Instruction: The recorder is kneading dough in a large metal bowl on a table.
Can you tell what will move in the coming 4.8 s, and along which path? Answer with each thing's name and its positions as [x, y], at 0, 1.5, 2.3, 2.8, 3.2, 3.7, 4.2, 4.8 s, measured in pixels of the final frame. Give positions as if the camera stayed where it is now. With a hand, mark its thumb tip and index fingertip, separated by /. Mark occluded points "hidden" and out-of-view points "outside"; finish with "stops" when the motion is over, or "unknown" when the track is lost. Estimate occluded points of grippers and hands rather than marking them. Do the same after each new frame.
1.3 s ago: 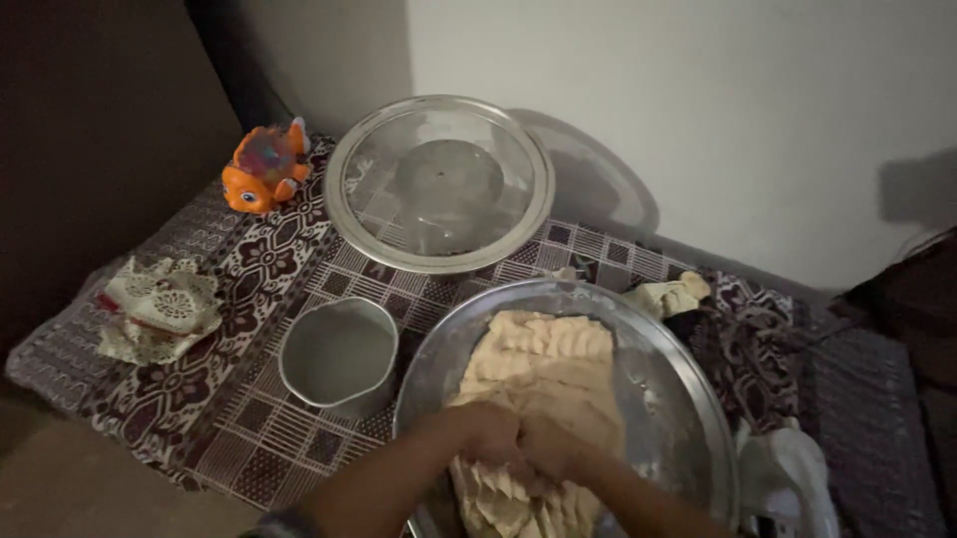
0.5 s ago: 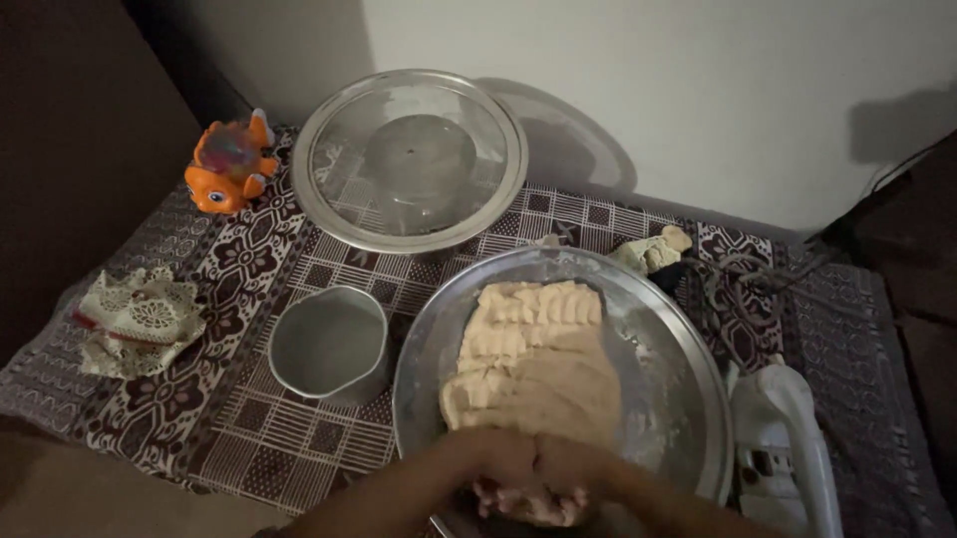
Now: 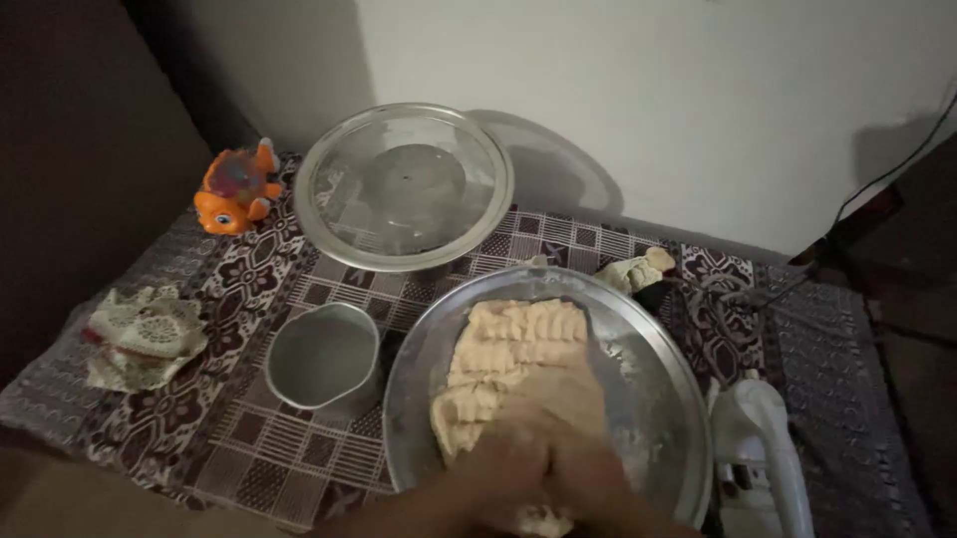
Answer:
beige lump of dough: [520, 407] [527, 390] [522, 403] [533, 417] [531, 413] [524, 434] [534, 472] [521, 463]
left hand: [551, 511]/[530, 470] [541, 422]/[527, 406] [481, 296]/[514, 337] [528, 439]/[512, 382] [529, 429]/[534, 342] [526, 406]/[528, 343] [528, 473]/[533, 396] [522, 466]/[528, 388]
right hand: [519, 478]/[529, 440] [536, 401]/[533, 395] [611, 324]/[583, 365] [545, 447]/[548, 367] [552, 426]/[551, 343] [550, 401]/[541, 344] [555, 472]/[560, 404] [540, 469]/[545, 388]

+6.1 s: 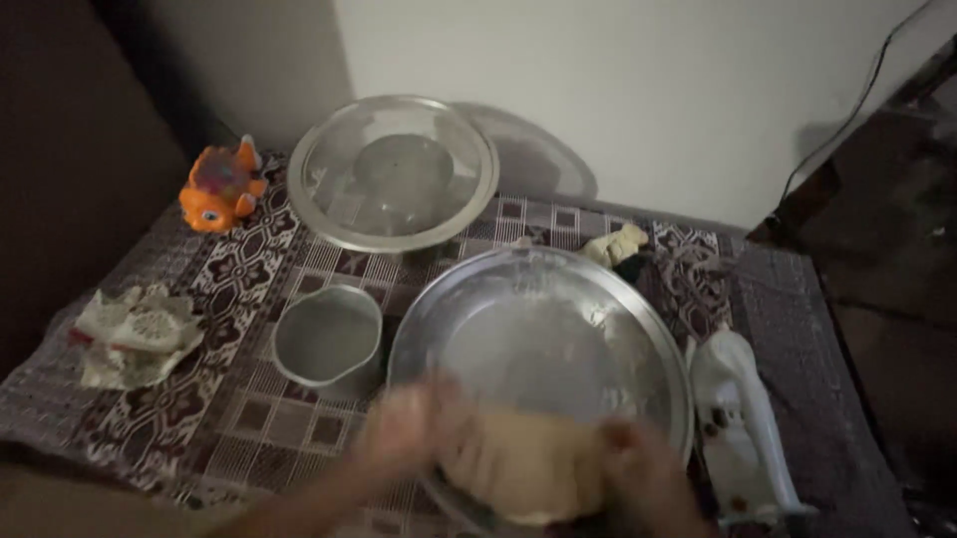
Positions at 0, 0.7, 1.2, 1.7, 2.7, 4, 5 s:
beige lump of dough: [526, 463] [516, 452] [527, 344] [504, 402] [498, 399] stops
left hand: [477, 406]/[450, 372] [481, 386]/[503, 413] [461, 296]/[447, 280] [544, 430]/[540, 363] [356, 338]/[352, 337] [421, 313]/[432, 337] [504, 485]/[497, 395]
right hand: [600, 435]/[605, 415] [563, 447]/[539, 425] [529, 399]/[545, 345] [577, 377]/[569, 370] [533, 344]/[527, 344] [458, 348]/[428, 359] [490, 458]/[494, 403]

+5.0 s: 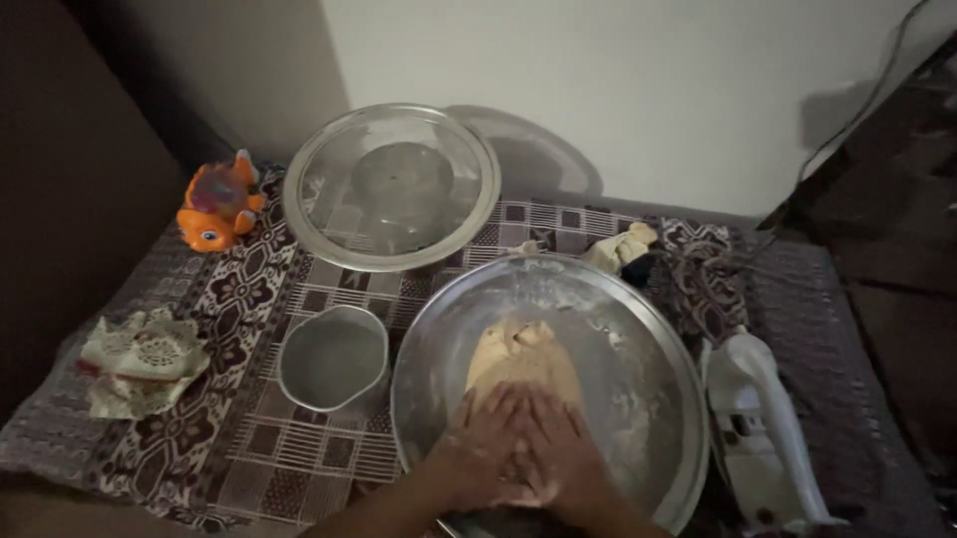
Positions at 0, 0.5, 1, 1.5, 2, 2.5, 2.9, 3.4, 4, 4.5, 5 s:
beige lump of dough: [523, 407] [527, 417] [526, 419] [529, 410] [520, 409] [523, 407] [512, 407] [526, 395] [514, 388] [521, 415] [528, 412]
left hand: [533, 499]/[521, 405] [512, 475]/[505, 420] [526, 498]/[506, 466] [525, 498]/[499, 467] [539, 456]/[514, 425] [543, 455]/[512, 444] [536, 416]/[516, 400] [535, 428]/[513, 415] [464, 281]/[471, 335] [506, 446]/[508, 413] [533, 437]/[532, 343]
right hand: [517, 470]/[519, 414] [543, 446]/[544, 410] [531, 474]/[539, 467] [533, 467]/[536, 450] [541, 435]/[542, 420] [536, 434]/[552, 437] [531, 398]/[533, 386] [539, 408]/[542, 396] [577, 311]/[562, 331] [568, 451]/[546, 437] [552, 419]/[544, 340]

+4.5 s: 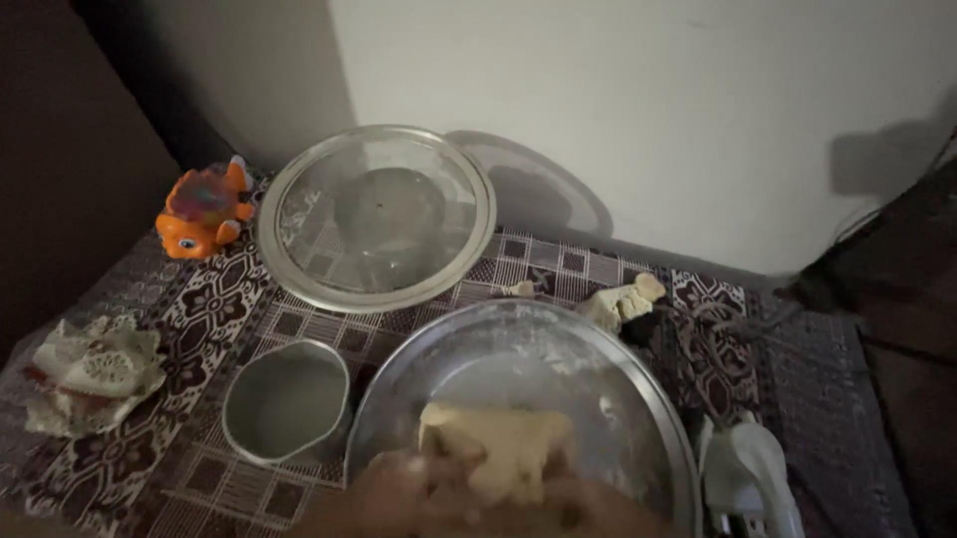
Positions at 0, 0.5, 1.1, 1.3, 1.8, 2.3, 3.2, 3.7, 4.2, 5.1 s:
beige lump of dough: [496, 466] [504, 464] [500, 462] [501, 469] [498, 527] [498, 507] [529, 359] [517, 418] [514, 428] [496, 426]
left hand: [475, 501]/[483, 462] [507, 492]/[518, 387] [510, 426]/[507, 377] [508, 433]/[507, 372] outside/[497, 505] [492, 496]/[494, 417] [514, 371]/[526, 303] [456, 380]/[449, 379] [482, 351]/[512, 372] [559, 490]/[550, 404]
right hand: [542, 512]/[522, 490] [530, 473]/[532, 383] [522, 433]/[518, 383] [523, 431]/[517, 380] outside/[535, 482] [519, 506]/[528, 416] [557, 374]/[565, 309] [605, 402]/[604, 390] [556, 413]/[542, 385] [610, 495]/[617, 485]

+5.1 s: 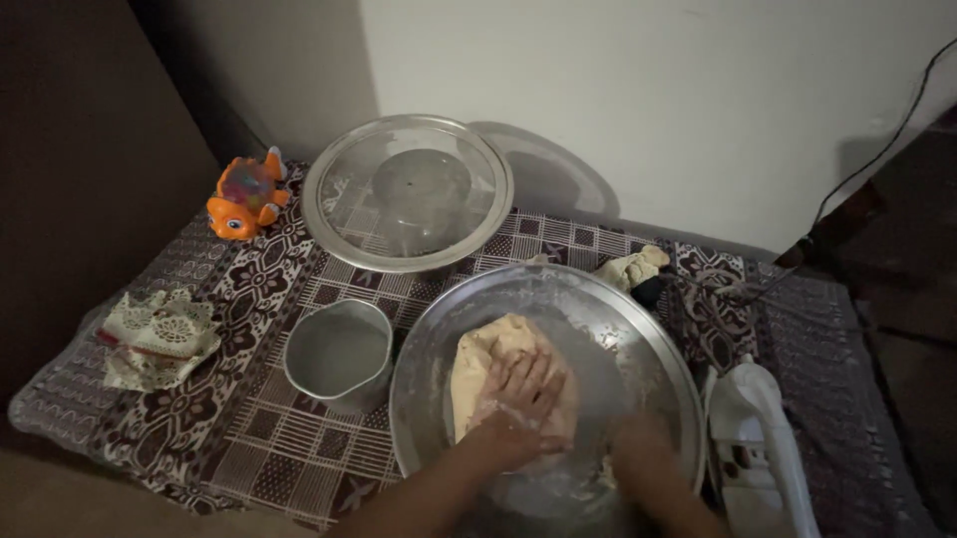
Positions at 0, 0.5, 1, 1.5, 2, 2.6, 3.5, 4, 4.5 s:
left hand: [569, 447]/[559, 370] [575, 450]/[561, 370] [511, 370]/[509, 347] [533, 457]/[523, 366] [429, 343]/[424, 341] [379, 347]/[378, 350] [503, 406]/[507, 367] [508, 469]/[509, 393] [506, 473]/[494, 451]
right hand: [616, 461]/[622, 452] [623, 455]/[623, 450] [548, 409]/[541, 407] [519, 448]/[521, 410] [537, 366]/[525, 366] [548, 357]/[535, 360] [517, 382]/[509, 359] [506, 425]/[514, 365] [522, 455]/[528, 427]

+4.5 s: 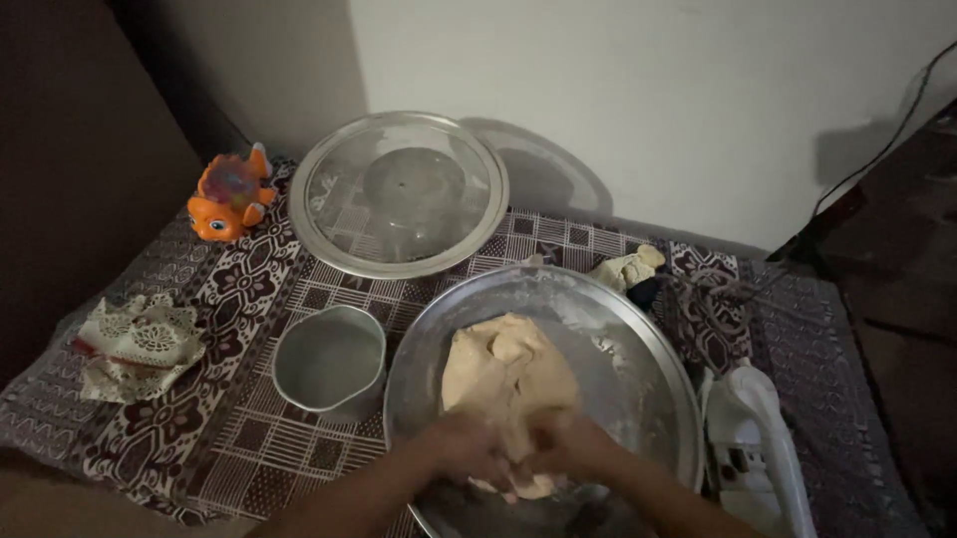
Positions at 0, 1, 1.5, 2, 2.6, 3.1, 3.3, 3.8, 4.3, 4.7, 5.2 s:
beige lump of dough: [510, 400] [518, 431] [508, 414] [510, 419] [508, 417] [509, 417] [511, 418] [513, 431] [513, 426] [523, 430] [517, 440]
left hand: [509, 499]/[495, 473] [498, 450]/[480, 452] [520, 437]/[488, 400] [501, 389]/[485, 379] [517, 407]/[492, 398] [437, 295]/[461, 341] [449, 301]/[478, 347] [505, 419]/[496, 336] [518, 390]/[493, 339] [517, 422]/[508, 351] [523, 451]/[514, 361]
right hand: [526, 478]/[531, 447] [554, 432]/[563, 425] [533, 444]/[539, 424] [525, 382]/[518, 371] [519, 394]/[524, 388] [569, 302]/[565, 341] [565, 305]/[546, 354] [526, 413]/[532, 360] [519, 383]/[526, 332] [534, 414]/[530, 350] [537, 448]/[529, 355]

